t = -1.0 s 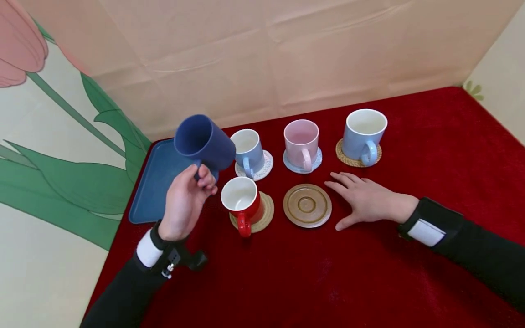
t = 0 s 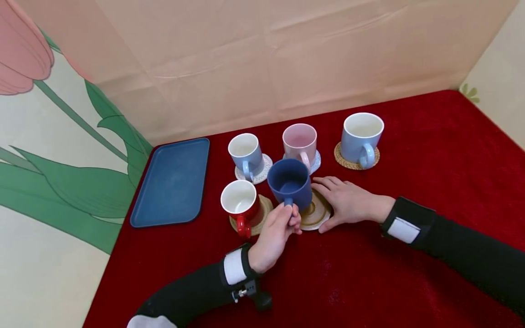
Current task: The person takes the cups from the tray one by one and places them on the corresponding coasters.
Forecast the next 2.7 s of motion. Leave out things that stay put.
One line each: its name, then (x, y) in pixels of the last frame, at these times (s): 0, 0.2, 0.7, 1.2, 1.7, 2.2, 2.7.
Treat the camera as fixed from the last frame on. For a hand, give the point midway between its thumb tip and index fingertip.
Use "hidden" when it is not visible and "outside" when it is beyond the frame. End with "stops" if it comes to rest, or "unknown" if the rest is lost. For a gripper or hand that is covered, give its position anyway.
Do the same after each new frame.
dark blue mug: (290, 184) (294, 185) (302, 191) (302, 192) (307, 194) stops
left hand: (309, 212) (313, 214) (318, 220) (322, 223) (333, 222) (339, 221) (339, 221)

